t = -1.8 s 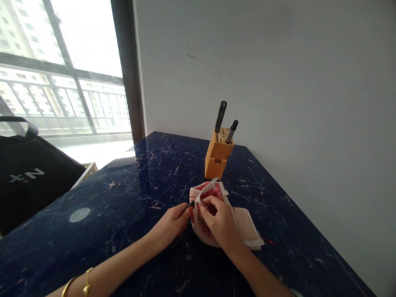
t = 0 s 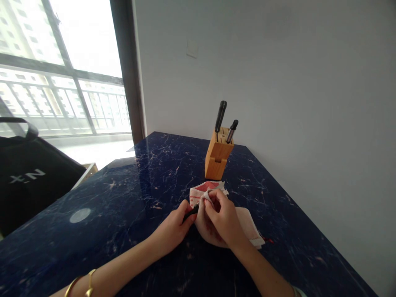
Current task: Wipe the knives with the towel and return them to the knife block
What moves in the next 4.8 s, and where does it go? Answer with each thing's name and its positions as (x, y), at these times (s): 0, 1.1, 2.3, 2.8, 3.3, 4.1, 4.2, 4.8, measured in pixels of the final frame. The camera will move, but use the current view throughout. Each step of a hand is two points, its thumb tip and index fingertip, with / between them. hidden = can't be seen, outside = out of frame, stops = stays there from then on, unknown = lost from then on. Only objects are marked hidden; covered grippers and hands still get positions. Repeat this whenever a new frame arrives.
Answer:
right hand: (206, 200)/(205, 200) (216, 192)/(213, 189) (201, 205)/(199, 207) (202, 205)/(200, 207) (202, 206)/(200, 208) (201, 203)/(200, 206) (206, 200)/(204, 202) (215, 191)/(214, 193)

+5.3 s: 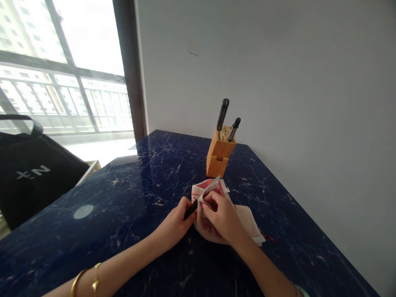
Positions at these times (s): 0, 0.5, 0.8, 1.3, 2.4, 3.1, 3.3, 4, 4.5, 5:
black-handled kitchen knife: (200, 199) (186, 182) (186, 180) (182, 193) (184, 193) (189, 199) (189, 200) (188, 201) (188, 202) (190, 208)
left hand: (197, 213)/(195, 212) (188, 190)/(192, 195) (189, 191)/(198, 189) (182, 186)/(185, 188) (188, 193)/(190, 193) (194, 200)/(196, 202) (195, 202)/(196, 205) (195, 202)/(190, 211) (193, 205)/(189, 213) (194, 210)/(191, 217)
right hand: (204, 203)/(203, 206) (201, 204)/(198, 203) (190, 214)/(192, 206) (204, 206)/(199, 207) (215, 188)/(213, 187) (206, 201)/(205, 194) (206, 203)/(203, 197) (201, 202)/(199, 200) (200, 207)/(198, 202) (203, 198)/(202, 199)

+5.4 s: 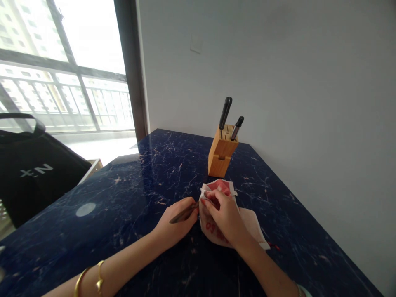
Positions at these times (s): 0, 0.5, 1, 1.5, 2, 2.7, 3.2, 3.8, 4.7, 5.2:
black-handled kitchen knife: (192, 207) (192, 207) (192, 199) (193, 206) (193, 204) (192, 204) (191, 198) stops
left hand: (197, 208)/(195, 215) (197, 209)/(194, 216) (195, 200)/(197, 207) (200, 208)/(197, 215) (199, 205)/(196, 214) (199, 204)/(197, 213) (195, 199)/(194, 211) (194, 197)/(195, 208) (190, 196)/(191, 205) (191, 195)/(193, 204)
right hand: (205, 198)/(203, 200) (205, 200)/(203, 200) (212, 195)/(209, 196) (206, 201)/(204, 201) (211, 196)/(207, 197) (209, 195)/(206, 195) (206, 199)/(204, 198) (213, 193)/(208, 188) (217, 190)/(213, 187) (211, 195)/(207, 192)

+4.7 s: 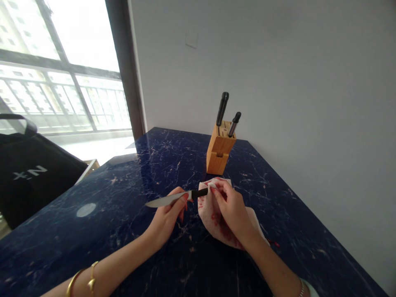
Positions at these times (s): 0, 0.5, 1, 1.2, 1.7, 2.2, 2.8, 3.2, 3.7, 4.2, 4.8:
left hand: (187, 195)/(188, 203) (187, 193)/(190, 203) (190, 195)/(189, 207) (191, 195)/(191, 206) (190, 194)/(193, 203) (193, 197)/(193, 207) (192, 198)/(193, 207) (193, 199)/(194, 208) stops
right hand: (215, 187)/(211, 185) (208, 193)/(204, 190) (202, 200)/(198, 194) (203, 197)/(199, 196) (215, 186)/(212, 186) (209, 192)/(207, 188) (210, 189)/(209, 190) (217, 185)/(216, 185) (210, 190)/(209, 189) (224, 180)/(222, 180) (212, 191)/(210, 190)

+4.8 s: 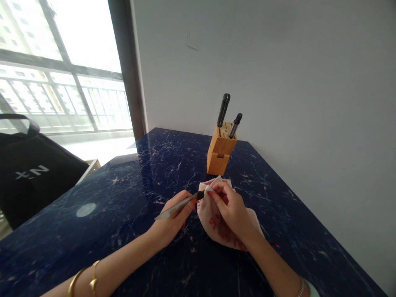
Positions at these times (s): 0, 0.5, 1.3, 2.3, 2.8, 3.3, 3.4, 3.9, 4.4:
black-handled kitchen knife: (191, 198) (191, 195) (191, 198) (191, 196) (188, 194) (185, 192) (185, 193) (192, 190) (189, 193)
left hand: (195, 201)/(195, 209) (194, 197)/(195, 206) (194, 201)/(194, 211) (194, 198)/(196, 209) (190, 194)/(193, 204) (185, 190)/(189, 200) (186, 191)/(190, 201) (197, 197)/(199, 207) (193, 193)/(195, 195)
right hand: (213, 192)/(211, 191) (221, 185)/(220, 185) (227, 181)/(225, 182) (208, 196)/(206, 197) (216, 189)/(215, 191) (207, 197)/(206, 186) (206, 199)/(203, 188) (209, 195)/(204, 188) (206, 198)/(202, 191)

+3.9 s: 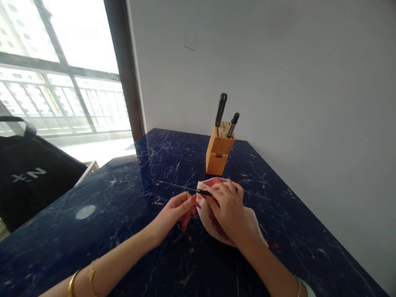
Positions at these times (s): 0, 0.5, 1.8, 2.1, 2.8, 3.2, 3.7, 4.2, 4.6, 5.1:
black-handled kitchen knife: (191, 190) (187, 193) (181, 189) (182, 192) (186, 197) (188, 198) (186, 197) (188, 200) (186, 196) (187, 197)
left hand: (195, 197)/(198, 207) (191, 194)/(193, 195) (183, 186)/(186, 187) (186, 189)/(189, 189) (194, 198)/(197, 193) (195, 199)/(197, 198) (192, 196)/(194, 195) (196, 201)/(198, 199) (191, 194)/(193, 194) (194, 196)/(195, 196)
right hand: (207, 195)/(202, 188) (204, 198)/(200, 191) (213, 197)/(210, 195) (212, 192)/(210, 187) (201, 197)/(203, 194) (202, 199)/(203, 198) (206, 198)/(206, 199) (203, 199)/(203, 200) (209, 195)/(208, 197) (200, 202)/(198, 204)

